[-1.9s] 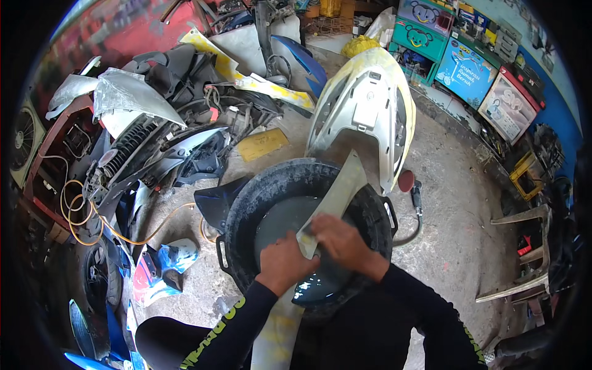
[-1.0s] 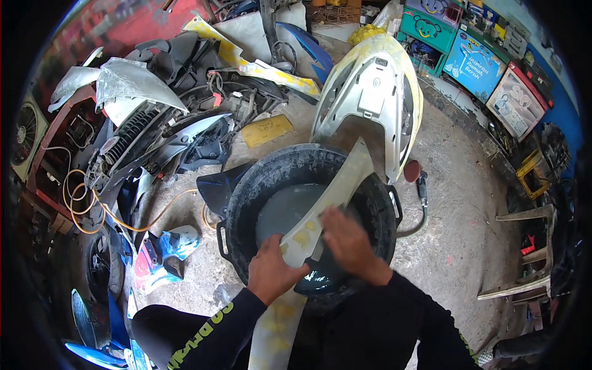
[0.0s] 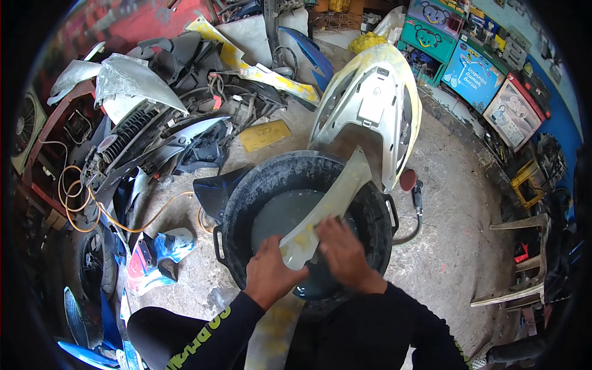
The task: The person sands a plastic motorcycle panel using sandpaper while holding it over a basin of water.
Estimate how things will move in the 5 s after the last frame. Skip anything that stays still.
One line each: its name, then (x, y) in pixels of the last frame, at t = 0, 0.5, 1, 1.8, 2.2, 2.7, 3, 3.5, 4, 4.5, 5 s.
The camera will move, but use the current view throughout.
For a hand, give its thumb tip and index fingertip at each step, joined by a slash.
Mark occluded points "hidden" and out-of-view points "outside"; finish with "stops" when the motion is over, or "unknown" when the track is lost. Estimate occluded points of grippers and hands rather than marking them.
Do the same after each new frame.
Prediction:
small dark piece of sandpaper: (333, 223) (328, 220) (328, 223) (324, 223) (322, 223) (319, 219) (311, 225) (313, 227) (316, 222) (314, 221) (318, 217)
right hand: (332, 234)/(328, 216) (327, 230)/(322, 214) (322, 242)/(315, 225) (320, 240)/(313, 221) (314, 246)/(307, 229) (314, 237)/(309, 220) (310, 249)/(301, 235) (316, 245)/(309, 231) (322, 236)/(316, 224) (314, 239)/(307, 230) (319, 230)/(311, 222)

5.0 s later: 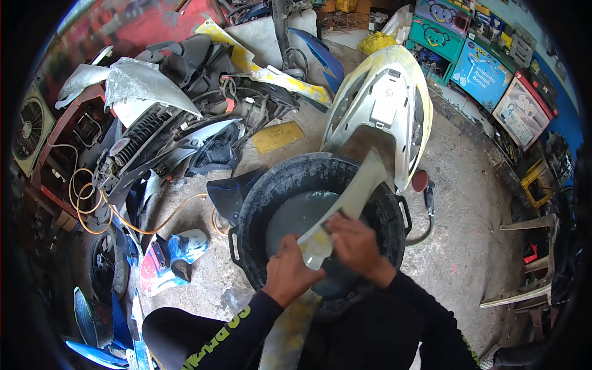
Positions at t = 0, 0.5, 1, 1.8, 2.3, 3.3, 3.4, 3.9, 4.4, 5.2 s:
small dark piece of sandpaper: (335, 220) (339, 219) (347, 220) (342, 220) (345, 217) (350, 213) (336, 228) (337, 229) (340, 225) (331, 235)
left hand: (320, 269)/(294, 236) (325, 266)/(301, 235) (328, 269)/(305, 237) (326, 268)/(303, 235) (327, 269)/(303, 237) (329, 266)/(305, 235) stops
right hand: (336, 233)/(328, 224) (337, 240)/(330, 231) (345, 241)/(340, 233) (341, 235)/(338, 229) (343, 230)/(341, 224) (345, 229)/(343, 225) (338, 237)/(336, 234) (338, 247)/(335, 241) (340, 241)/(337, 236) (342, 244)/(338, 235)

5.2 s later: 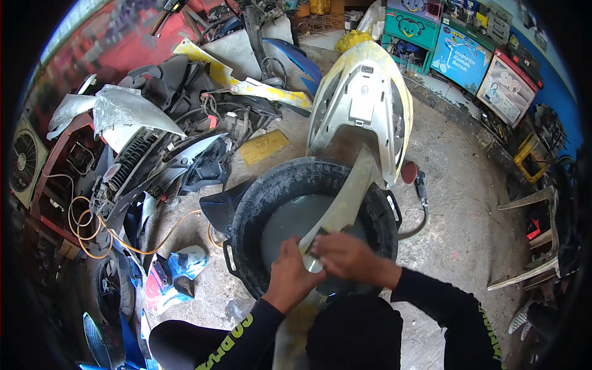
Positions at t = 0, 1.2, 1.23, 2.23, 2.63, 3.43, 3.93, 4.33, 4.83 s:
small dark piece of sandpaper: (320, 237) (324, 243) (323, 241) (318, 239) (333, 216) (326, 224) (326, 223) (334, 226) (330, 232)

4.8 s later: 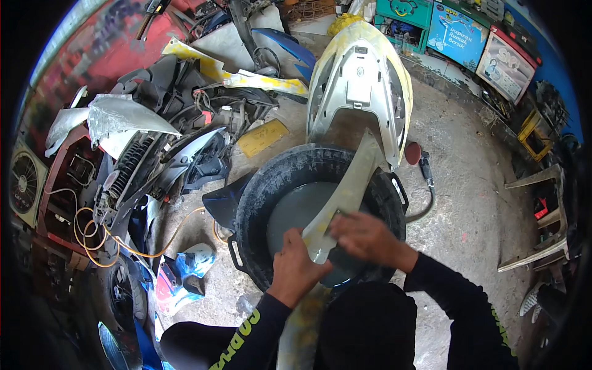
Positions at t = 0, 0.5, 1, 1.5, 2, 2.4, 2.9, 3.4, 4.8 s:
long grey plastic panel with yellow patches: (316, 242) (316, 239) (309, 234) (311, 232) (314, 232) (321, 229) (314, 231) stops
small dark piece of sandpaper: (336, 220) (333, 221) (326, 219) (332, 212) (328, 221) (334, 203) (352, 205) hidden hidden
left hand: (329, 259)/(302, 228) (329, 257)/(303, 227) (323, 250)/(297, 221) stops
right hand: (341, 241)/(336, 233) (342, 236)/(335, 228) (335, 230)/(326, 220) (339, 225)/(333, 218) (338, 227)/(332, 222) (338, 226)/(334, 219) (348, 224)/(343, 212) (350, 245)/(323, 229) (353, 236)/(327, 224)

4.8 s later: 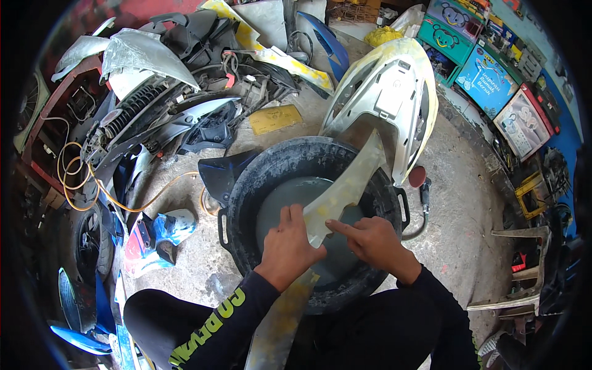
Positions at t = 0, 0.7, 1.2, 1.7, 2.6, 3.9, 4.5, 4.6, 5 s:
small dark piece of sandpaper: hidden (334, 213) (339, 211) (341, 222) (333, 227) (330, 231) (329, 236) (335, 224) (327, 234)
right hand: (350, 239)/(330, 221) (335, 235)/(331, 222) (344, 234)/(331, 221) (342, 239)/(330, 217) (333, 236)/(332, 221) (336, 238)/(335, 225) (334, 241)/(335, 228) (337, 235)/(337, 222) (336, 233)/(334, 224)

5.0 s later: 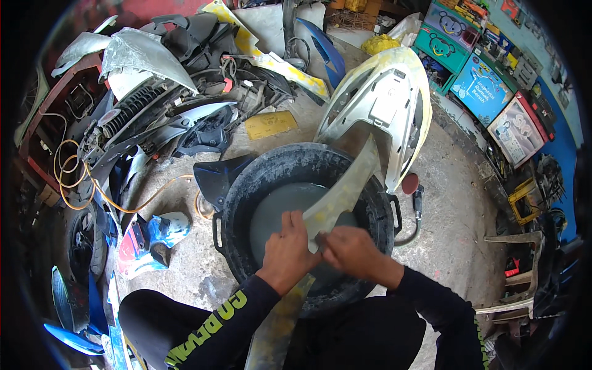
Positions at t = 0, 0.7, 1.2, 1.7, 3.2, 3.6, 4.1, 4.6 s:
small dark piece of sandpaper: (321, 239) (324, 234) (330, 225) (332, 222) (356, 222) (330, 223) (327, 223) (311, 230)
right hand: (330, 238)/(328, 229) (332, 239)/(330, 228) (330, 238)/(332, 230) (336, 231)/(332, 220) (357, 231)/(344, 212) (334, 237)/(326, 219) (326, 227)/(321, 212) (320, 225)/(318, 218)

